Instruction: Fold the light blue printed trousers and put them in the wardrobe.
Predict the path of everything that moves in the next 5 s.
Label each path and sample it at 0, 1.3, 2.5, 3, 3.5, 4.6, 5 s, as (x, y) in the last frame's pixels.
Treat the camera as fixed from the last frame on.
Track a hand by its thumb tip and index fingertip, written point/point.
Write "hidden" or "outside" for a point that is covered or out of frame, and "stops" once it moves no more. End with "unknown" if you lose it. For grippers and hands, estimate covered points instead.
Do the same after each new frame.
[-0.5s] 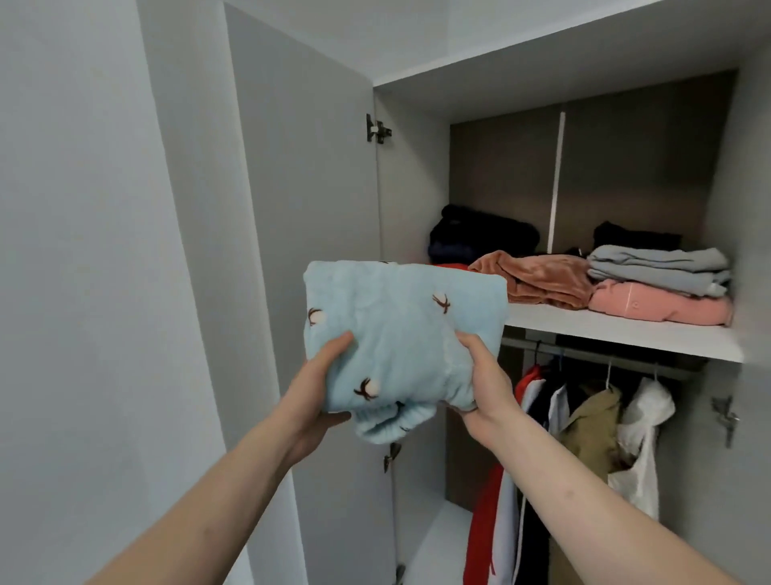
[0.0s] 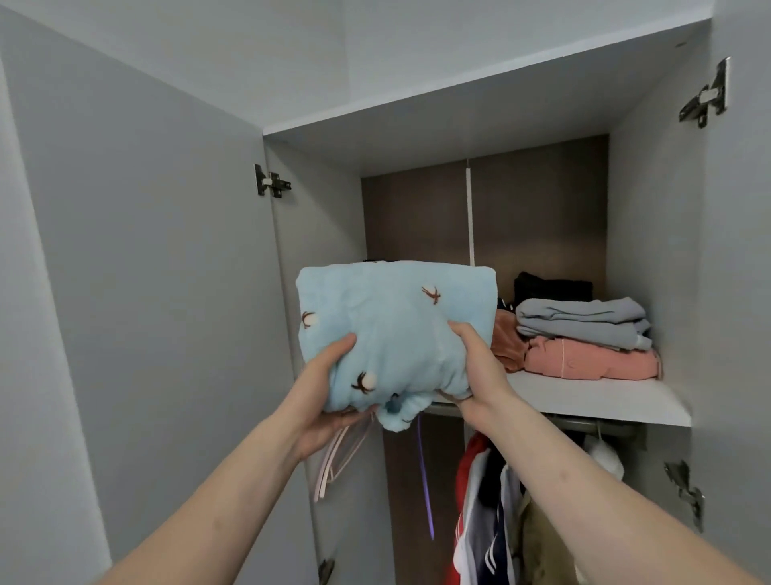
light blue printed trousers: (395, 335) (456, 293) (465, 298) stops
white wardrobe door: (163, 326) (163, 326) (163, 326) (163, 326) (169, 394) (353, 364) (357, 356)
left hand: (359, 339)/(363, 345) (427, 284)/(395, 274) (325, 380)/(330, 347) (148, 429)/(82, 370) (106, 441)/(92, 415) (436, 437)/(402, 353) (448, 429)/(423, 352)
right hand: (441, 328)/(436, 330) (478, 281)/(516, 258) (401, 348)/(399, 316) (325, 423)/(321, 380) (343, 483)/(344, 428) (538, 475)/(538, 421) (548, 478)/(547, 420)

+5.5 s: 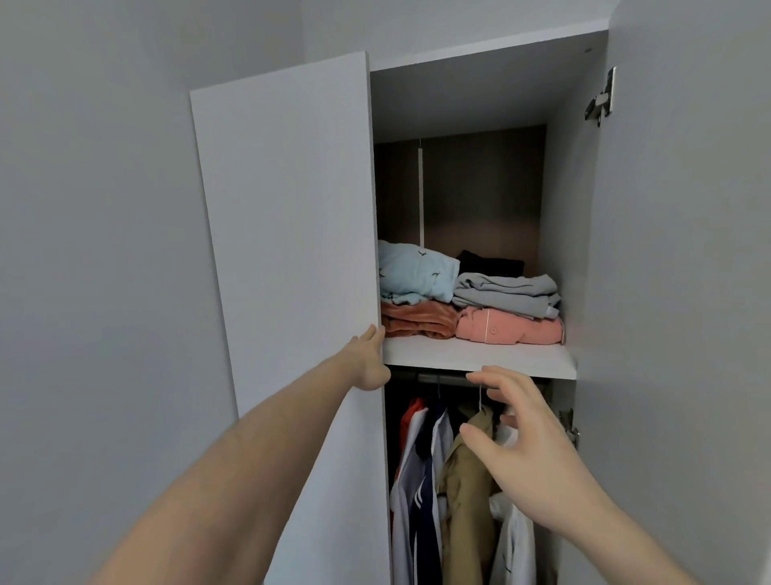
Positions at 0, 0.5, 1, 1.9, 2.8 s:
white wardrobe door: (301, 320) (373, 384) stops
white wardrobe door with black handle: (681, 302) (681, 302) (646, 279) (499, 292) (482, 281)
left hand: (376, 371)/(378, 324) (446, 416)/(468, 342) (466, 476)/(484, 376) (318, 420)/(326, 350) (280, 440)/(279, 368)
right hand: (465, 426)/(463, 380) (654, 467)/(672, 436) (718, 443)/outside (423, 393)/(425, 329) (407, 364)/(415, 314)

